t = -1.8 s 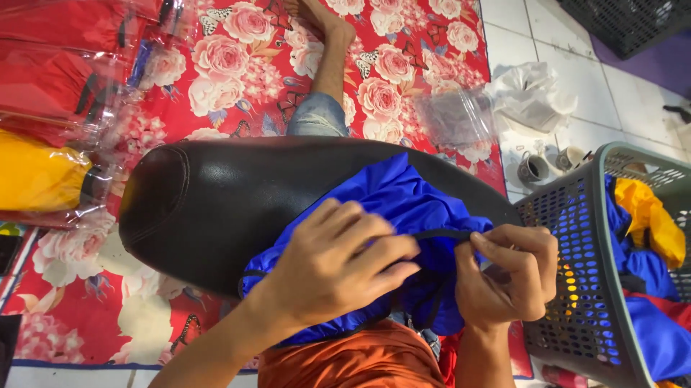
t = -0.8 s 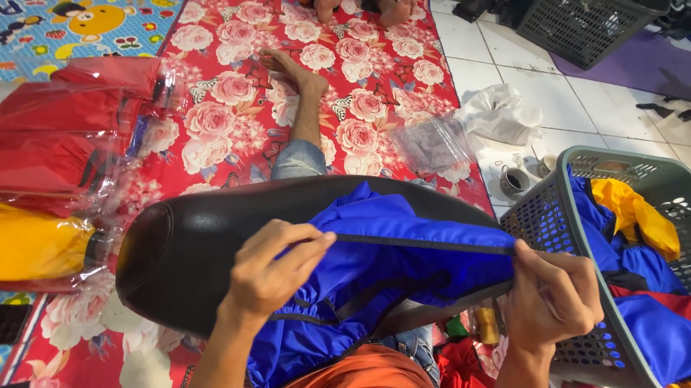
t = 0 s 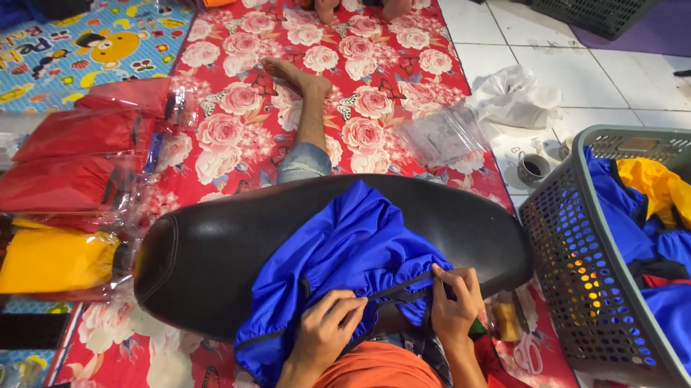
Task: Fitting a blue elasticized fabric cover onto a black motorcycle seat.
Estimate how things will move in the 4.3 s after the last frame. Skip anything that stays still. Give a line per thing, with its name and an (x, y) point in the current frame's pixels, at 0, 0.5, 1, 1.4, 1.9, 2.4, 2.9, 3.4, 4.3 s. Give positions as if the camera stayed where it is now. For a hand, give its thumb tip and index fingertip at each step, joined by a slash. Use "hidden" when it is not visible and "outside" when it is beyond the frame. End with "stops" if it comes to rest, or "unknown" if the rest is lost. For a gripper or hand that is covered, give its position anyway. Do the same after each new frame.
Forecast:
blue fabric seat cover with black elastic trim: (345, 264) (351, 252) (361, 266) (365, 272) (356, 280) (335, 277) (328, 285) (335, 276) (354, 266)
left hand: (360, 305)/(361, 301) (369, 321)/(370, 316) (354, 249)/(355, 246) (356, 262)/(360, 254) (293, 256)/(294, 256) (284, 250)/(288, 247) (327, 226)/(328, 221) (292, 212)/(290, 218) (337, 234)/(336, 231)
right hand: (433, 272)/(436, 272) (436, 307)/(429, 300) (423, 248)/(419, 255) (403, 258)/(408, 246) (433, 236)/(437, 246) (406, 232)/(410, 242) (376, 229)/(388, 232) (439, 197)/(437, 201) (433, 254)/(439, 239)

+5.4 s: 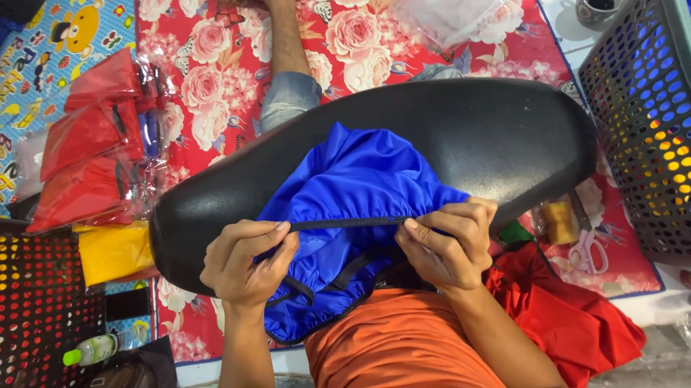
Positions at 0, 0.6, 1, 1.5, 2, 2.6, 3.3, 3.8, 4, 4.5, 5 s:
blue fabric seat cover with black elastic trim: (351, 216) (339, 230) (339, 226) (353, 226) (358, 227) (341, 231) (353, 244) (338, 231) (337, 239) (332, 237) (331, 222)
left hand: (289, 220)/(284, 228) (301, 214)/(309, 231) (307, 243)/(301, 245) (326, 262)/(319, 212) (328, 204)/(335, 204) (301, 233)/(304, 238) (325, 229)/(321, 224) (268, 227)/(270, 238) (256, 229)/(263, 238) (304, 241)/(279, 227) (296, 166)/(292, 186)
right hand: (409, 205)/(406, 225) (398, 218)/(396, 232) (393, 226)/(384, 233) (397, 209)/(404, 221) (420, 198)/(423, 206) (393, 206)/(398, 200) (411, 216)/(414, 209) (444, 206)/(449, 227) (445, 204)/(448, 223) (390, 201)/(390, 205) (406, 197)/(399, 203)

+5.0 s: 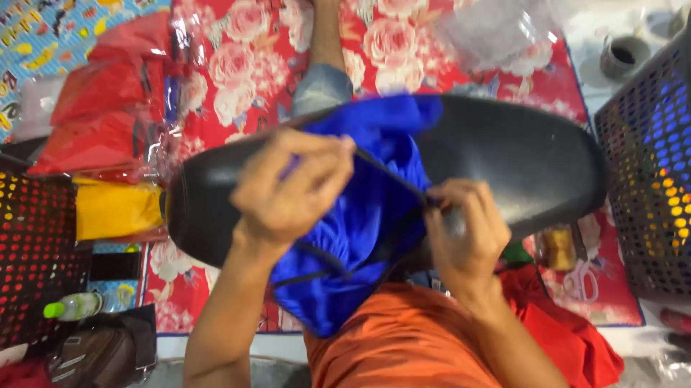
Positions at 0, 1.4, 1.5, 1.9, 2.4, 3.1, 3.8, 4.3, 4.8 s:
blue fabric seat cover with black elastic trim: (367, 205) (399, 183) (397, 183) (399, 186) (400, 193) (394, 183) (388, 177) stops
left hand: (349, 145)/(341, 163) (309, 225)/(311, 227) (309, 227)/(314, 229) (344, 225)/(349, 224) (322, 209)/(325, 219) (317, 207)/(328, 197) (424, 240)/(399, 210) (393, 235)/(406, 218) (400, 237)/(402, 227)
right hand: (437, 195)/(433, 199) (460, 227)/(464, 233) (470, 223)/(468, 227) (441, 213)/(435, 208) (471, 201)/(465, 201) (417, 222)/(414, 208) (412, 234)/(425, 223) (435, 230)/(428, 231) (429, 228)/(421, 230)

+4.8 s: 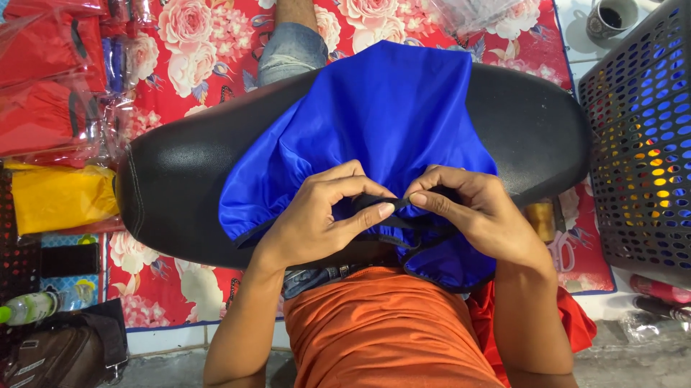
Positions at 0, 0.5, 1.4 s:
blue fabric seat cover with black elastic trim: (373, 145) (376, 150) (378, 174)
left hand: (389, 214)/(390, 202) (370, 207)/(380, 200) (320, 229)/(322, 222)
right hand: (419, 200)/(409, 202) (438, 203)/(438, 198) (533, 188)/(533, 211)

